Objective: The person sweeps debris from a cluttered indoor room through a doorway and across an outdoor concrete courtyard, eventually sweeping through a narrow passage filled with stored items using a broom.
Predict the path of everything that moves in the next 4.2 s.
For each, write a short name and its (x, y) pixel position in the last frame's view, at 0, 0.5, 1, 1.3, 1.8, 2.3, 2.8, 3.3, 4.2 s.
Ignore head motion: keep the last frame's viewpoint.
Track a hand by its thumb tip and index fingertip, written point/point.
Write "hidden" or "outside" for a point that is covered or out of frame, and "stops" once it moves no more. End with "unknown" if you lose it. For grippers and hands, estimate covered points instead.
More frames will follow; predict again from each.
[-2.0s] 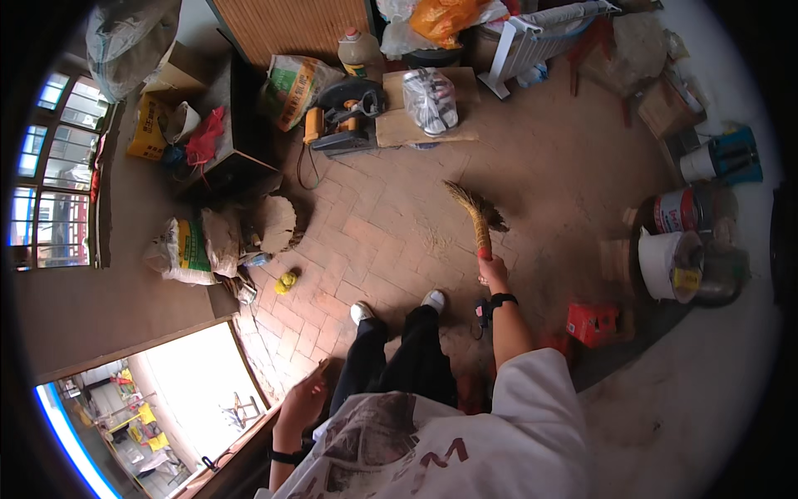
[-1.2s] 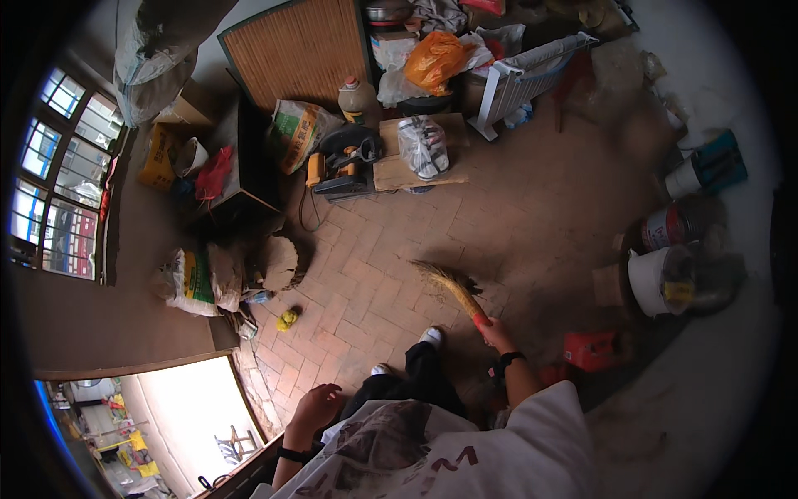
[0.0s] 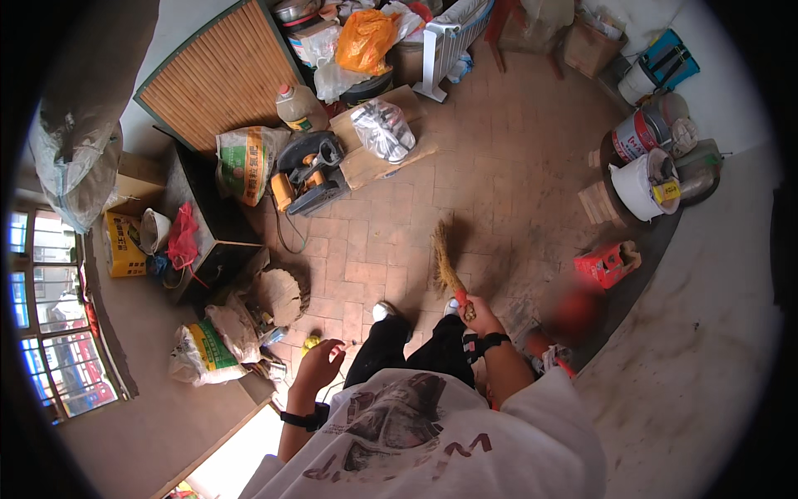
straw hand broom with red handle: (446, 268) (381, 248) (446, 286) (450, 312) (432, 345) (469, 304) (447, 312) (354, 347) (288, 422)
left hand: (342, 354)/(342, 346) (354, 431)/(351, 425) (366, 421)/(365, 415) (358, 417)/(357, 409) (360, 441)/(358, 435) (397, 452)/(395, 447) (370, 445)/(366, 438) (348, 474)/(347, 470) outside
right hand: (468, 295)/(463, 298) (399, 271)/(395, 274) (463, 307)/(458, 310) (482, 344)/(480, 348) (466, 351)/(467, 355) (499, 320)/(498, 325) (493, 312)/(496, 316) (380, 338)/(386, 330) (288, 398)/(288, 394)

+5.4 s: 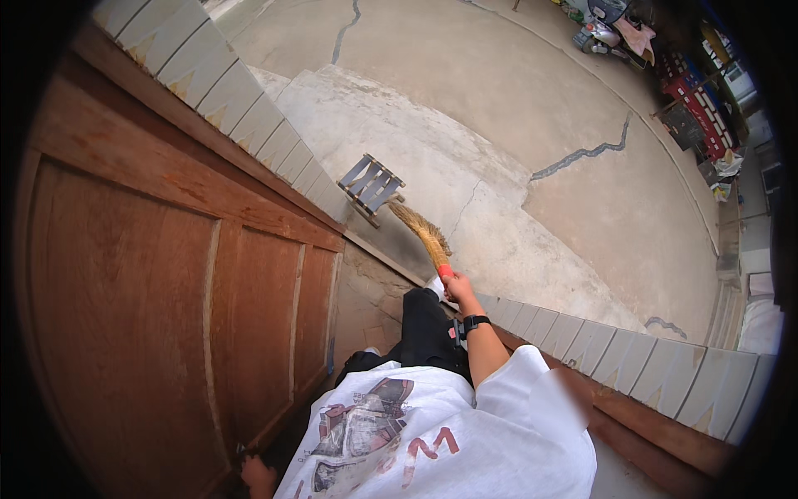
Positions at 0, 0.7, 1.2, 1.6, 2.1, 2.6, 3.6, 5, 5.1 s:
straw hand broom with red handle: (428, 236) (421, 205) (423, 191) (424, 181) (426, 168) (440, 183) (460, 147) (518, 115) (519, 115)
wooden panel door: (193, 312) (191, 319) (192, 332) (205, 326) (221, 356) (233, 372) (259, 386) hidden hidden
left hand: (271, 470)/(259, 462) (246, 467)/(245, 474) (262, 481)/(258, 487) (277, 487)/(276, 486) (301, 461)/(297, 469) (340, 451)/(334, 469) (378, 280)/(376, 278) outside outside
right hand: (445, 276)/(446, 273) (468, 203)/(469, 209) (421, 180)/(423, 187) (448, 165)/(448, 174) (462, 150)/(463, 157) (475, 145)/(478, 153) (505, 136)/(505, 144) (544, 127)/(540, 131) (546, 130)/(542, 136)

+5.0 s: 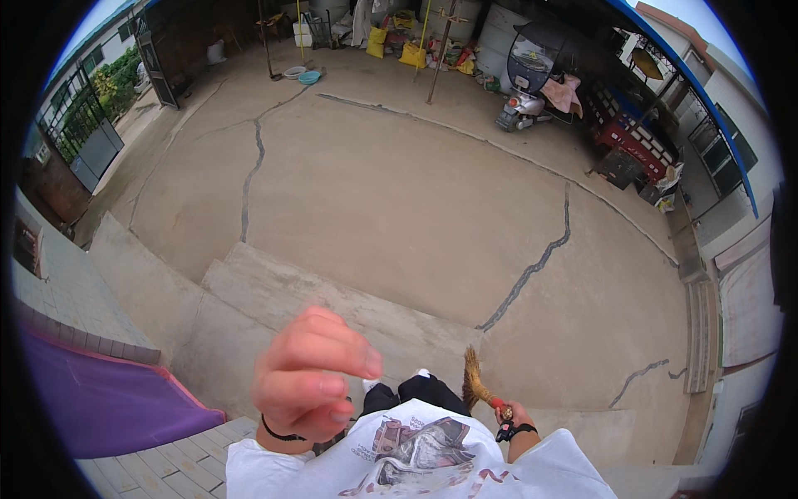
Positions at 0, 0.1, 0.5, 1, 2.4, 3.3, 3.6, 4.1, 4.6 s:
straw hand broom with red handle: (476, 387) (478, 386) (474, 366) (484, 368) (428, 214) (340, 117) (320, 115) (293, 101) (266, 88)
left hand: (354, 373)/(347, 358) (436, 465)/outside (608, 355)/(633, 358) (535, 268)/(553, 258) (372, 167)/(371, 170) (300, 171)/(302, 174) (268, 111)/(269, 112) (255, 145)/(257, 146) (223, 94)/(224, 95)
right hand: (505, 401)/(500, 405) (508, 406)/(502, 410) (503, 399)/(498, 402) (502, 382)/(498, 384) (442, 216)/(442, 219) (361, 121)/(362, 123) (334, 113)/(336, 115) (301, 97)/(302, 98) (275, 87)/(276, 88)

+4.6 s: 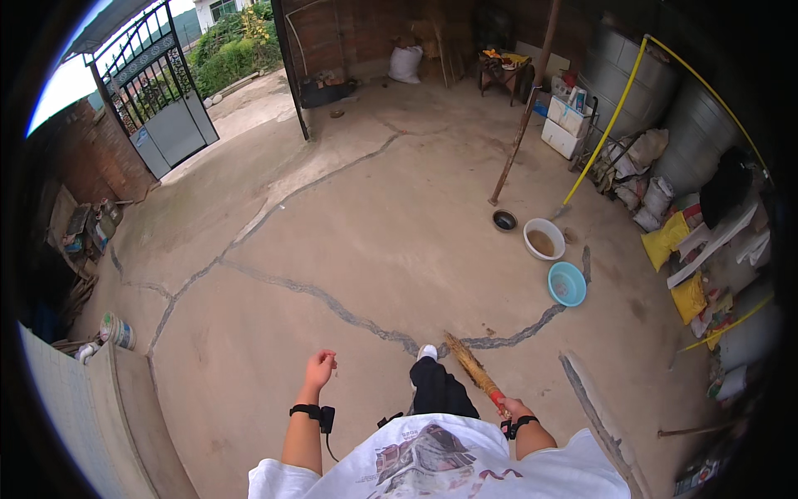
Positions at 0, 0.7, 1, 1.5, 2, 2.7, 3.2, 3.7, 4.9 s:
straw hand broom with red handle: (473, 367) (428, 248) (418, 207) (391, 147) (348, 113) (340, 115) (401, 99) (414, 99) (432, 84)
small orange scrap: hidden (404, 133) (404, 133) (404, 133) (404, 133) (404, 133) (421, 122) (437, 113) (442, 108)
left hand: (330, 359)/(333, 359) (302, 330)/(302, 336) (302, 199)/(304, 201) (299, 173)/(301, 177) (299, 149)/(301, 152) (295, 119)/(294, 123) (331, 89)/(333, 90) (337, 92)/(338, 93) (376, 70)/(377, 71)
right hand: (498, 400)/(498, 403) (448, 260)/(449, 264) (432, 217)/(432, 223) (400, 153)/(401, 156) (358, 117)/(359, 120) (348, 117)/(347, 119) (401, 104)/(400, 106) (411, 103)/(409, 104) (428, 86)/(426, 85)

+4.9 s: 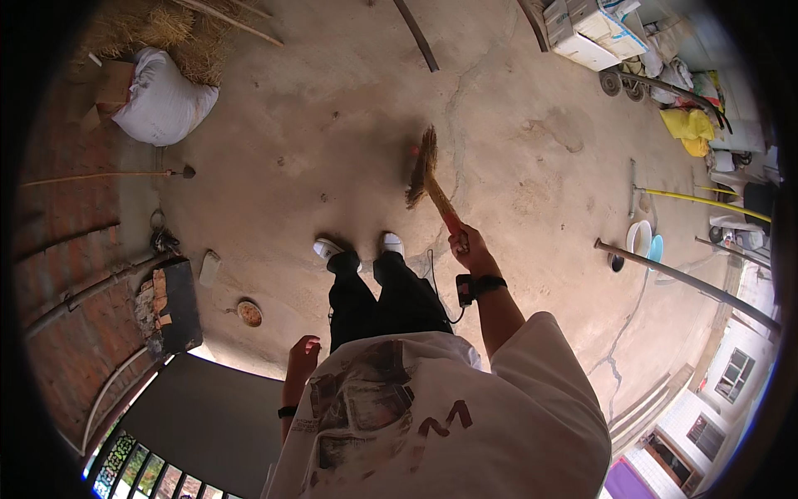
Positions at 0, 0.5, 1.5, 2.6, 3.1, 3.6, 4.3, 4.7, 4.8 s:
straw hand broom with red handle: (431, 185) (433, 218) (259, 36) (385, 126) (286, 100) (169, 143) (335, 346) (408, 387) (415, 384)
small orange scrap: (415, 150) (221, 54) (221, 54) (221, 54) (221, 54) hidden hidden hidden hidden
left hand: (315, 344)/(317, 340) (247, 279)/(249, 275) (234, 247)/(237, 244) (328, 309)/(331, 306) (309, 295)/(314, 293) (368, 259)/(367, 255) (448, 267)/(446, 262) (456, 229)/(451, 223) (458, 228)/(453, 221)
right hand: (460, 223)/(458, 230) (449, 239)/(447, 242) (286, 48)/(283, 53) (402, 99)/(396, 107) (299, 87)/(300, 90) (194, 124)/(201, 122) (297, 334)/(302, 324) (380, 385)/(378, 378) (389, 384)/(387, 378)

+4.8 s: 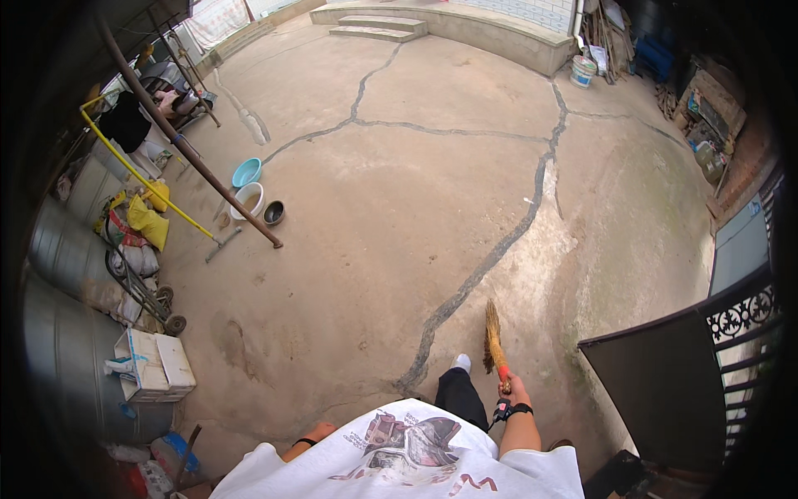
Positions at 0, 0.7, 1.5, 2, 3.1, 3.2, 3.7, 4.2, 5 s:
straw hand broom with red handle: (495, 347) hidden hidden hidden (374, 44) (372, 41) (362, 39) (354, 37) (334, 30)
left hand: (339, 430)/(339, 433) (352, 339)/(356, 341) (345, 176)/(347, 179) (352, 125)/(355, 128) (322, 69)/(324, 71) (322, 67)/(324, 69) (328, 71)/(330, 72) (313, 52)/(314, 52) (307, 56)/(307, 57)
right hand: (509, 372)/(504, 379) (508, 265)/(504, 268) (457, 136)/(456, 138) (436, 86)/(435, 88) (385, 43)/(384, 40) (383, 39)/(382, 36) (384, 38)/(383, 35) (361, 35)/(360, 35) (350, 30)/(348, 31)

